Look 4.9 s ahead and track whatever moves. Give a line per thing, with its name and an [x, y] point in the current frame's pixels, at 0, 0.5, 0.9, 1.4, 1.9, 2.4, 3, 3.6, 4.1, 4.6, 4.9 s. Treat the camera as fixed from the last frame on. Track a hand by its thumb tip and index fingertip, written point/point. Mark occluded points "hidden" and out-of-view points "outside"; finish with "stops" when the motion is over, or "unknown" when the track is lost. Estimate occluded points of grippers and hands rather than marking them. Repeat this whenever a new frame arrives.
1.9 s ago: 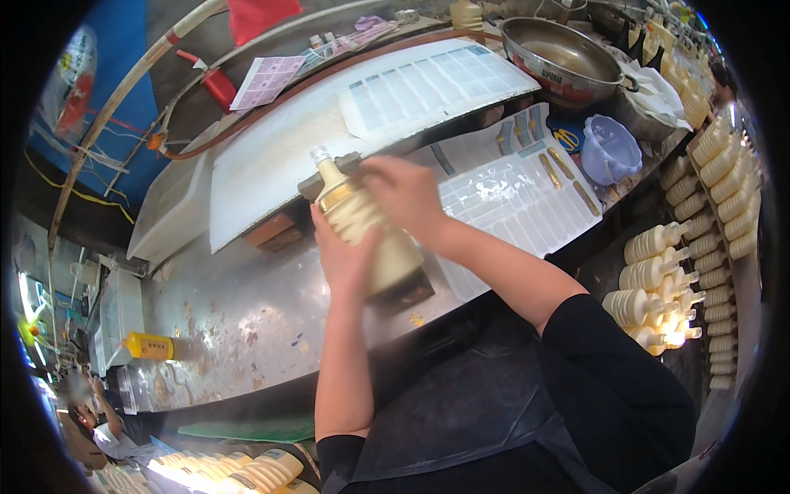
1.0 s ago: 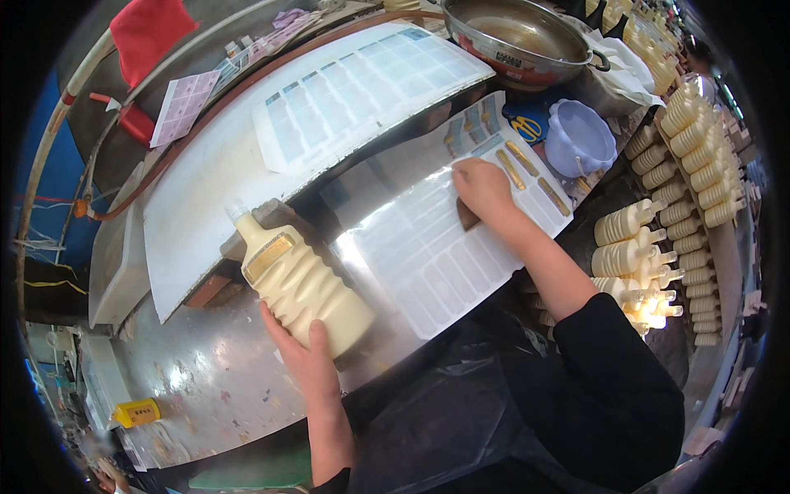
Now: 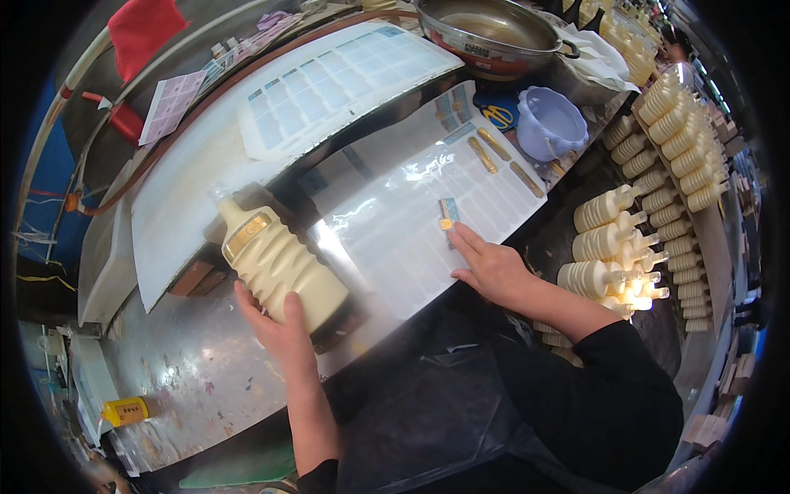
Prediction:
brown scraper card: [471, 242] [497, 292] [435, 328] [406, 322] [396, 322] [399, 302] [392, 314] [395, 305] [394, 314] [394, 312] [400, 303]
blue and gold decal: [448, 216] [473, 245] [416, 273] [307, 322] [299, 310] [306, 306] stops
left hand: [288, 294]/[240, 281] [370, 290]/[353, 268] [371, 272]/[362, 257] [291, 326]/[294, 308] [300, 324]/[293, 320] [291, 314]/[271, 304] [292, 314]/[276, 303] [282, 319]/[272, 301] [294, 317]/[272, 301] [295, 316]/[273, 299] [331, 322]/[277, 304]
right hand: [461, 272]/[456, 237] [473, 254]/[461, 245] [392, 283]/[367, 268] [341, 305]/[345, 309] [340, 290]/[349, 292] [345, 272]/[346, 265] [334, 288]/[330, 263] [336, 278]/[327, 261] [336, 286]/[329, 262] [337, 281]/[330, 263] [346, 261]/[335, 257]

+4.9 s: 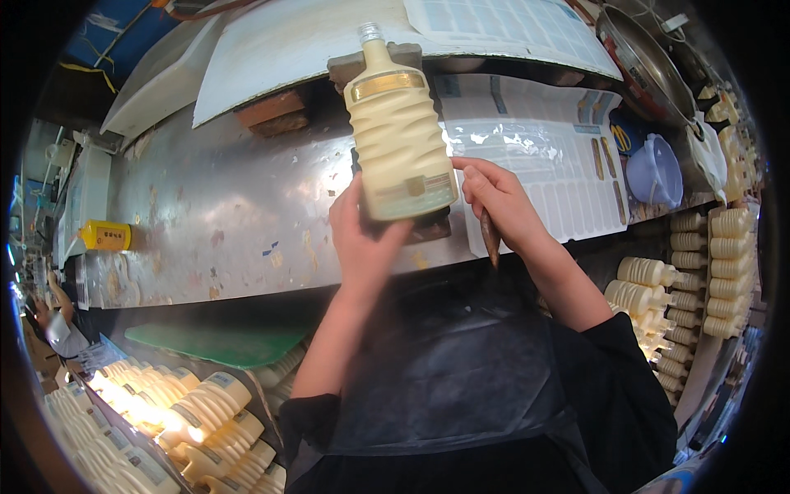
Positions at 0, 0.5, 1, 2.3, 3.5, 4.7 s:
brown scraper card: [490, 237] [490, 227] [492, 238] [475, 248] hidden [465, 180]
blue and gold decal: [415, 188] [436, 183] [409, 189] [407, 190] [413, 188] [396, 198]
left hand: [408, 221]/[361, 175] [422, 212]/[376, 169] [397, 221]/[356, 177] [376, 200]/[358, 176] [378, 202]/[357, 170] [369, 203]/[350, 172]
right hand: [464, 168]/[446, 161] [463, 164]/[445, 164] [463, 179]/[440, 166] [437, 191]/[439, 161] [439, 242]/[426, 231] [466, 185]/[472, 158]

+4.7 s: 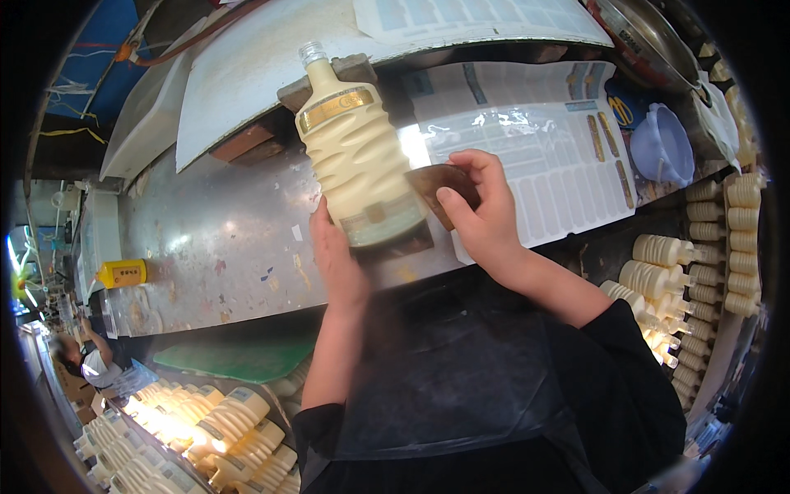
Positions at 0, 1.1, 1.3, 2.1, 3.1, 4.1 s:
brown scraper card: [441, 189] hidden hidden hidden [411, 231] [440, 212]
blue and gold decal: [375, 214] [400, 198] [401, 198] [396, 198] hidden [384, 203]
left hand: [347, 224]/[328, 192] [387, 227]/[339, 190] [381, 224]/[339, 189] [379, 230]/[338, 194] [348, 207]/[325, 191] [339, 208]/[327, 186]
right hand: [442, 194]/[446, 164] [411, 266]/[394, 255] [399, 274]/[379, 263] [382, 274]/[358, 263] [416, 211]/[420, 194] [443, 193]/[444, 180]

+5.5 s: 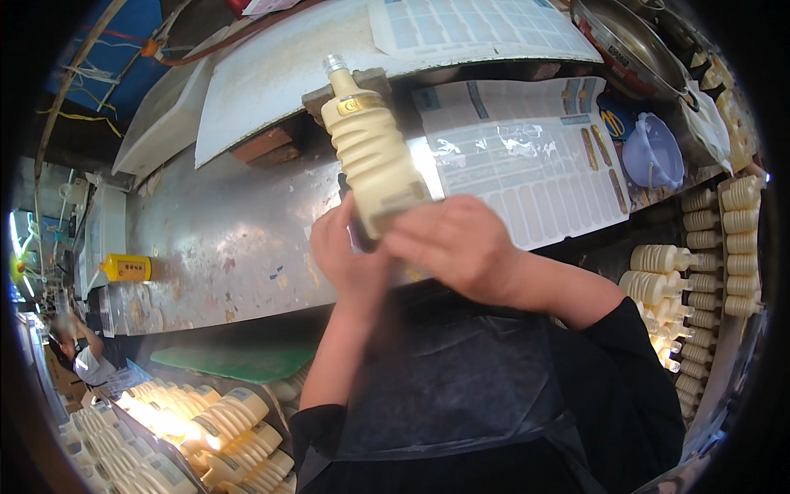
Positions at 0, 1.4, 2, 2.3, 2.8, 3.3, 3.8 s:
cream ribbed bottle: [373, 157] [375, 166] [354, 174] [374, 204] [158, 218] [175, 162] [180, 140]
cream ribbed bottle: hidden hidden hidden hidden hidden [651, 268] [649, 290]
brown scraper card: hidden [414, 137] [355, 165] [404, 144] [531, 134] [679, 253] [650, 317]
blue and gold decal: [402, 200] [395, 219] hidden hidden hidden hidden hidden
left hand: [390, 225]/[352, 194] [324, 119]/[334, 114] [320, 111]/[336, 111] [351, 176]/[336, 157] [139, 181]/[134, 199] [148, 151]/[146, 163] [141, 142]/[130, 149]
right hand: [421, 253]/[399, 236] [415, 119]/[413, 110] [378, 166]/[369, 131] [415, 123]/[410, 102] [540, 123]/[529, 101] [688, 215]/[679, 218] [667, 294]/[682, 299]

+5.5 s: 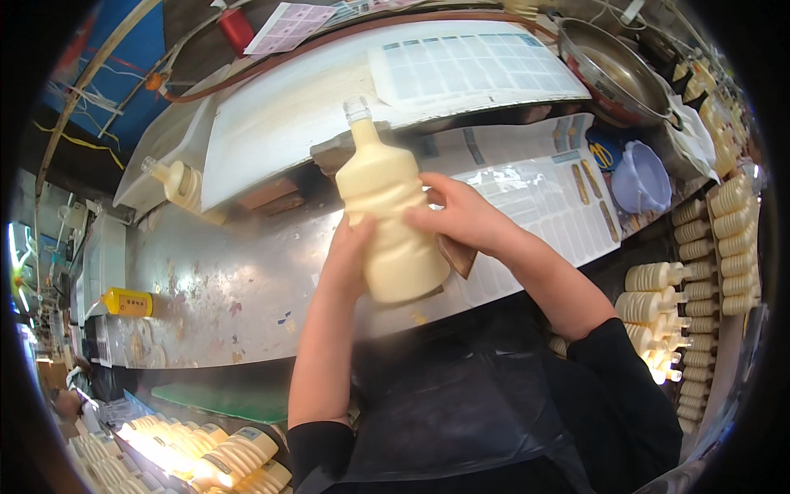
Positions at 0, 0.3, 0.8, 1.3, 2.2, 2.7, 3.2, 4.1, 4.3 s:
cream ribbed bottle: [389, 220] [373, 216] [369, 219] [366, 212] [373, 210] [382, 207] [377, 201] stops
brown scraper card: [458, 254] [441, 265] [552, 277] [494, 228] [524, 276] [582, 248] [562, 254] [493, 271] [476, 253]
blue and gold decal: [473, 146] [473, 146] [473, 146] [473, 146] [491, 205] [485, 197] stops
gold strip decal: [580, 184] [580, 184] [580, 184] [580, 184] [580, 184] [575, 179] [568, 239] [440, 218] [400, 206]
left hand: [375, 213]/[375, 193] [375, 215]/[338, 180] [375, 229]/[319, 193] [377, 235]/[320, 205] [380, 237]/[326, 202] [382, 233]/[336, 194] [471, 254]/[476, 224] [424, 222]/[421, 214] [377, 203]/[372, 200]
right hand: [409, 211]/[407, 183] [411, 218]/[410, 190] [552, 237]/[551, 227] [490, 189]/[480, 168] [524, 241]/[509, 217] [591, 217]/[581, 199] [567, 280]/[566, 259] [456, 225]/[445, 215] [429, 208]/[424, 210]

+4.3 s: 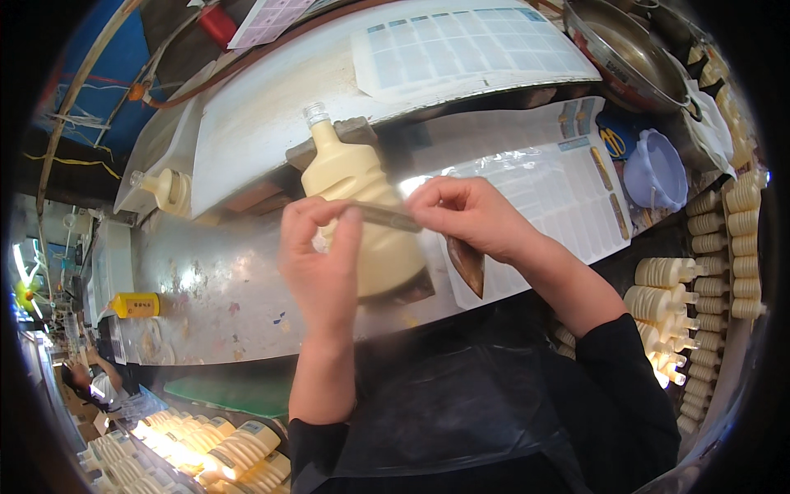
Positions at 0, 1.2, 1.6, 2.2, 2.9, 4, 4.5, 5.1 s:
cream ribbed bottle: [358, 212] [361, 220] [365, 221] [364, 222] [365, 220] [367, 222] [368, 220] [373, 222]
brown scraper card: [467, 263] [407, 213] [421, 207] [413, 220] [420, 213] [399, 142] [416, 206] [419, 215]
gold strip decal: [380, 216] [343, 175] [346, 178] stops
left hand: [354, 214]/[349, 211] [329, 175]/[314, 168] [330, 178]/[319, 168] [326, 179]/[319, 167] [329, 178]/[318, 169] [303, 182]/[321, 168] [291, 186]/[323, 167] [319, 177]/[327, 169]
right hand: [416, 214]/[411, 215] [366, 160]/[378, 162] [365, 162]/[364, 154] [362, 170]/[363, 159] [369, 157]/[359, 153] [405, 148]/[401, 132] [376, 146]/[377, 145] [370, 163]/[373, 156]

